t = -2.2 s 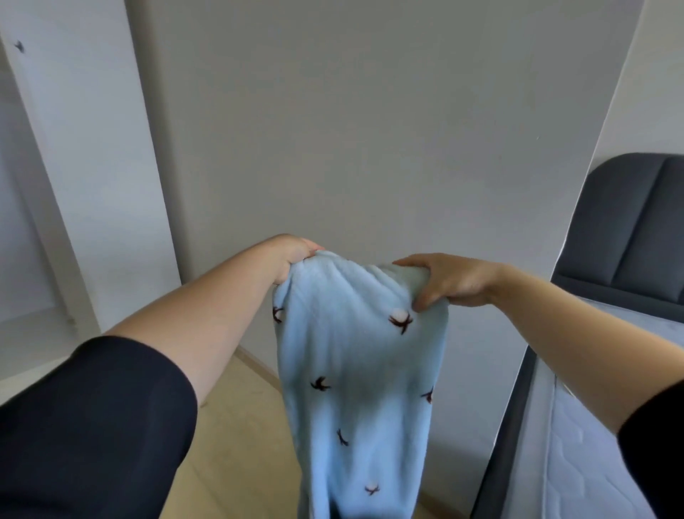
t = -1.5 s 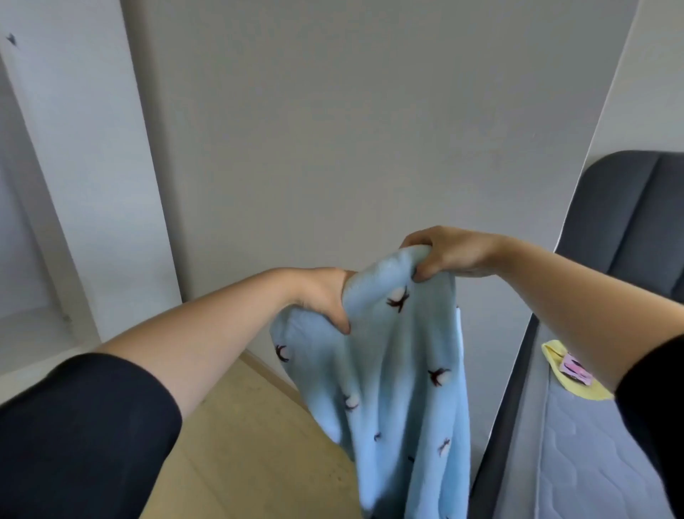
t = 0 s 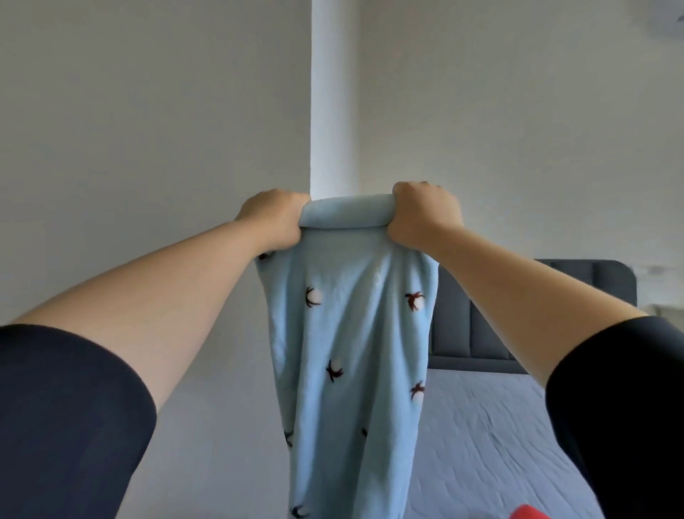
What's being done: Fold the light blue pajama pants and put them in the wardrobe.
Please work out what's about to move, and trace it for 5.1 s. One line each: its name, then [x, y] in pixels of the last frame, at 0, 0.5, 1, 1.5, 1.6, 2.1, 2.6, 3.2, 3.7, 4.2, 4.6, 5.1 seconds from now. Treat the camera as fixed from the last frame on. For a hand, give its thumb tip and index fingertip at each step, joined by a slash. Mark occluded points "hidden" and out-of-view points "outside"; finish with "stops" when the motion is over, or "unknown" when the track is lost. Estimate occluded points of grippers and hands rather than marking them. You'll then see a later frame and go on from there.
light blue pajama pants: [351, 353] [410, 371] [416, 278] outside outside outside outside outside outside outside outside outside
left hand: [288, 226]/[300, 219] [369, 289]/[377, 288] [372, 249]/[386, 244] outside outside outside outside outside outside outside outside outside
right hand: [404, 220]/[401, 209] [448, 293]/[444, 286] [473, 257]/[465, 242] outside outside outside outside outside outside outside outside outside

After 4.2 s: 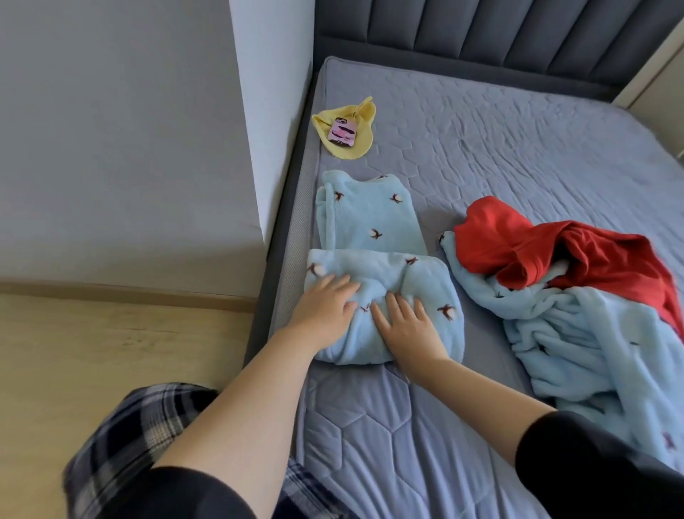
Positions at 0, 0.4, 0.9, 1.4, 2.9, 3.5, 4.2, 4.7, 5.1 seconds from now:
light blue pajama pants: [379, 284] [376, 289] [392, 357] [399, 365] [378, 327] [381, 325] [378, 326] [378, 293] [209, 278]
left hand: [351, 295]/[355, 273] [340, 298]/[342, 303] [363, 353]/[360, 370] [326, 314]/[333, 324] [317, 292]/[314, 338] [345, 272]/[356, 317] [350, 324]/[340, 321] [341, 291]/[345, 281] [136, 300]/[155, 287]
right hand: [390, 361]/[376, 300] [376, 334]/[372, 306] [431, 377]/[411, 366] [414, 324]/[400, 321] [399, 286]/[404, 267] [396, 289]/[400, 269] [390, 294]/[395, 273] [406, 250]/[406, 236] [215, 215]/[230, 195]

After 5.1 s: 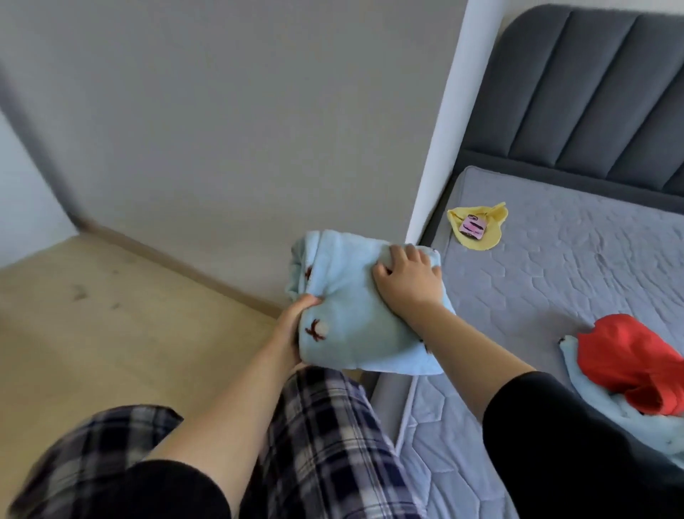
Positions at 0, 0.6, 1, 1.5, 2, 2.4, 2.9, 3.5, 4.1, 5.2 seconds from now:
light blue pajama pants: [366, 303] [153, 230] [11, 93] hidden hidden hidden hidden hidden hidden hidden
left hand: [324, 303]/[334, 299] [149, 266]/[163, 259] [8, 154]/[27, 154] outside unknown
right hand: [382, 264]/[389, 255] [169, 227]/[185, 210] [46, 122]/[75, 115] outside unknown

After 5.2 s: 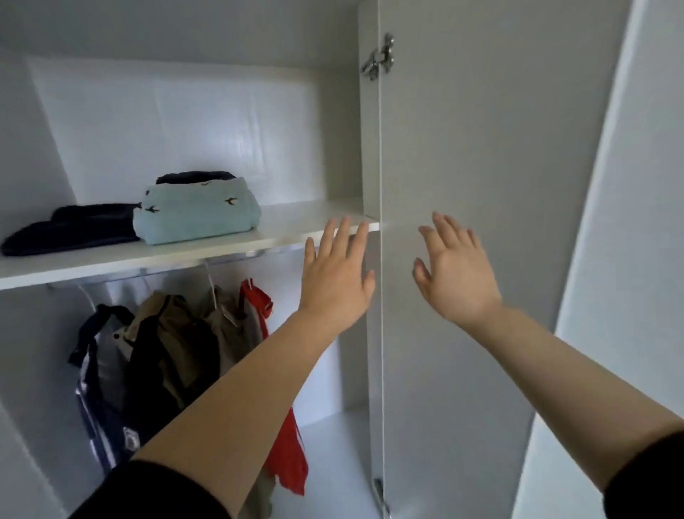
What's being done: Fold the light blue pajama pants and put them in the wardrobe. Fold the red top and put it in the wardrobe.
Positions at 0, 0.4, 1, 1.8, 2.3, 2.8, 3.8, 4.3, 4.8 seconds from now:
left hand: [369, 265]/[360, 217] outside unknown
right hand: [419, 262]/[425, 230] outside unknown

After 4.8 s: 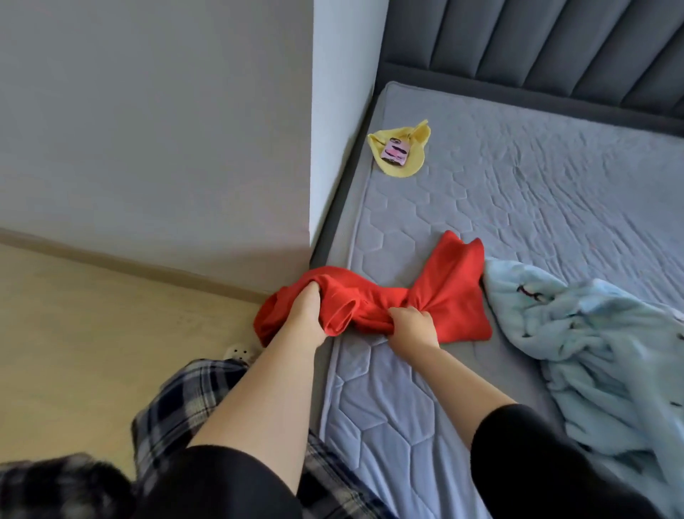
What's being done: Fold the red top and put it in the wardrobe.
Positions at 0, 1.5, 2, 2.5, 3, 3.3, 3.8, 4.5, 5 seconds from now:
red polo shirt: [379, 303] [399, 307] [394, 305] [386, 310] [373, 309] [329, 279] [56, 84] [8, 179] [50, 126]
left hand: [321, 282]/[328, 288] [340, 322]/[339, 313] [329, 324]/[326, 308] [325, 306]/[327, 285] [296, 241]/[301, 236] [211, 111]/[214, 124] unknown
right hand: [393, 332]/[388, 318] [378, 316]/[358, 299] [378, 310]/[344, 284] [378, 239]/[369, 244] [362, 225]/[365, 219] [324, 108]/[323, 107] outside outside outside

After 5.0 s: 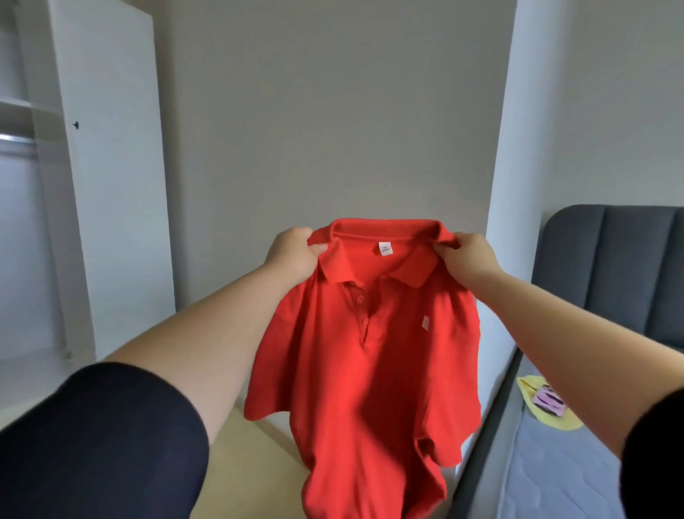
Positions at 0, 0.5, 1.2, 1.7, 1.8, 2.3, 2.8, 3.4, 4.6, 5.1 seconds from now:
red polo shirt: [366, 369] [457, 339] outside outside outside outside outside outside outside outside
left hand: [322, 244]/[315, 249] [434, 144]/[398, 146] [520, 317]/[493, 312] [506, 382]/[498, 392] [522, 379]/[510, 372] outside outside outside outside outside
right hand: [438, 245]/[435, 252] [608, 136]/[615, 155] [664, 341]/outside [603, 400]/[608, 406] [589, 389]/[596, 375] outside outside outside outside outside

